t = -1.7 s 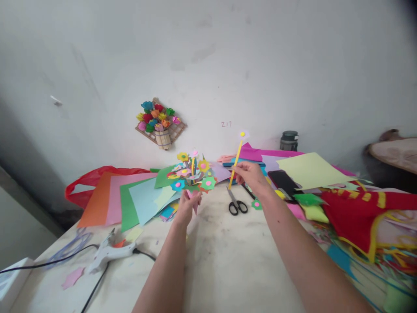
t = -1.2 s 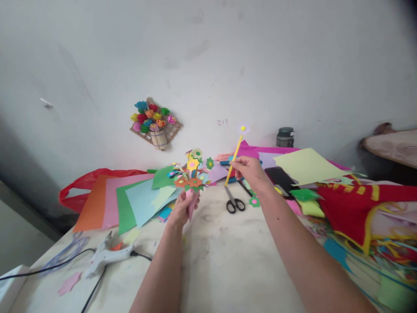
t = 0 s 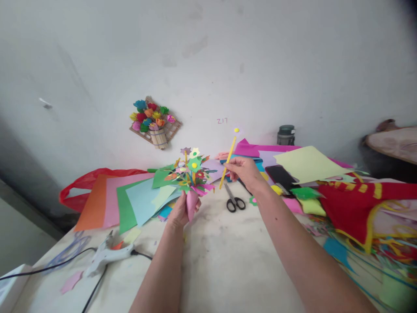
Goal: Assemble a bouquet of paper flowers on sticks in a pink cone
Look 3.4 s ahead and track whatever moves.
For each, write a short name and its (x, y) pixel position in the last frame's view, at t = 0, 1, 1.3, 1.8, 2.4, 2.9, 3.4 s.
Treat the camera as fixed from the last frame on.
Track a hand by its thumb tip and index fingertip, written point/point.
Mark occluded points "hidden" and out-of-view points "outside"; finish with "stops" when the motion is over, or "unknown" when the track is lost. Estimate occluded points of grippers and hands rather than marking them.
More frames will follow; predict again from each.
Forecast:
left hand: (185, 189)/(198, 195) (199, 194)/(196, 192) (194, 194)/(191, 195) (194, 196)/(189, 195) (191, 196)/(193, 190) (194, 197)/(189, 186) (196, 196)/(191, 184)
right hand: (224, 164)/(228, 169) (225, 163)/(229, 168) (225, 163)/(229, 167) (228, 157)/(228, 161) (218, 160)/(221, 165) (226, 155)/(227, 160) (221, 159)/(223, 165)

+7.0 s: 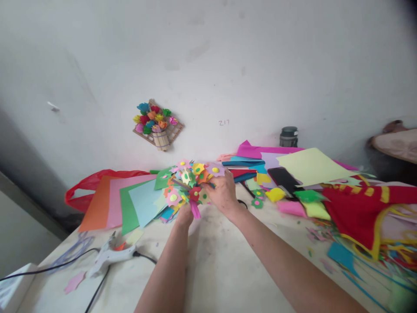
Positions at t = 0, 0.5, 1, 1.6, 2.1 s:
right hand: (202, 182)/(202, 182) (200, 183)/(200, 186) (200, 183)/(200, 169) (200, 182)/(200, 180) (201, 181)/(201, 184)

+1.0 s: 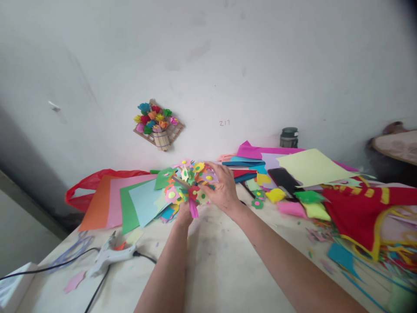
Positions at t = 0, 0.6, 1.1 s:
right hand: (201, 183)/(200, 169) (201, 182)/(201, 180) (202, 181)/(202, 184)

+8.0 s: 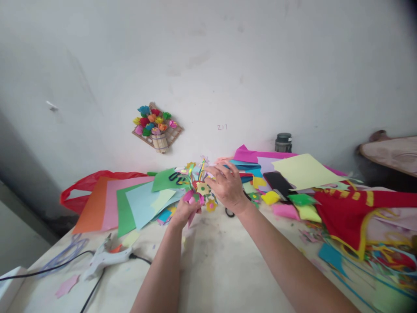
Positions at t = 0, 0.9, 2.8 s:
right hand: (209, 177)/(207, 181) (208, 181)/(205, 183) (218, 173)/(214, 172)

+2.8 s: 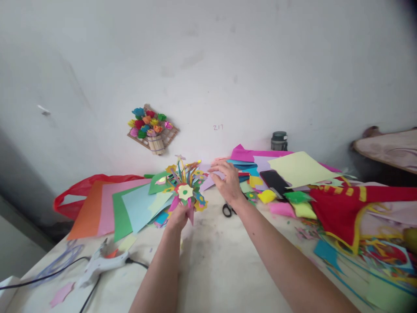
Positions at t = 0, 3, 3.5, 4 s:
paper flower bouquet in pink cone: (184, 187) (180, 184) (185, 181) (196, 186)
left hand: (194, 203)/(191, 201) (192, 193)/(190, 192) (201, 195)/(197, 194) (211, 205)/(205, 200)
right hand: (212, 173)/(208, 173) (210, 184)/(210, 182) (195, 213)/(188, 206) (202, 221)/(201, 218)

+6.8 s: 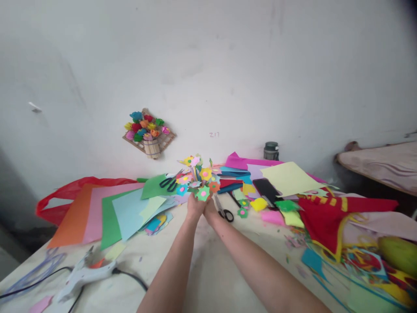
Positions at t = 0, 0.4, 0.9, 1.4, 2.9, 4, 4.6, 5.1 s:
paper flower bouquet in pink cone: (199, 181) (196, 178) (197, 177) (201, 173) (202, 172) (208, 162) stops
left hand: (210, 194)/(205, 189) (206, 195)/(200, 195) (203, 191)/(201, 193) (201, 191)/(199, 191) (198, 186)/(194, 183) (201, 193)/(196, 192) stops

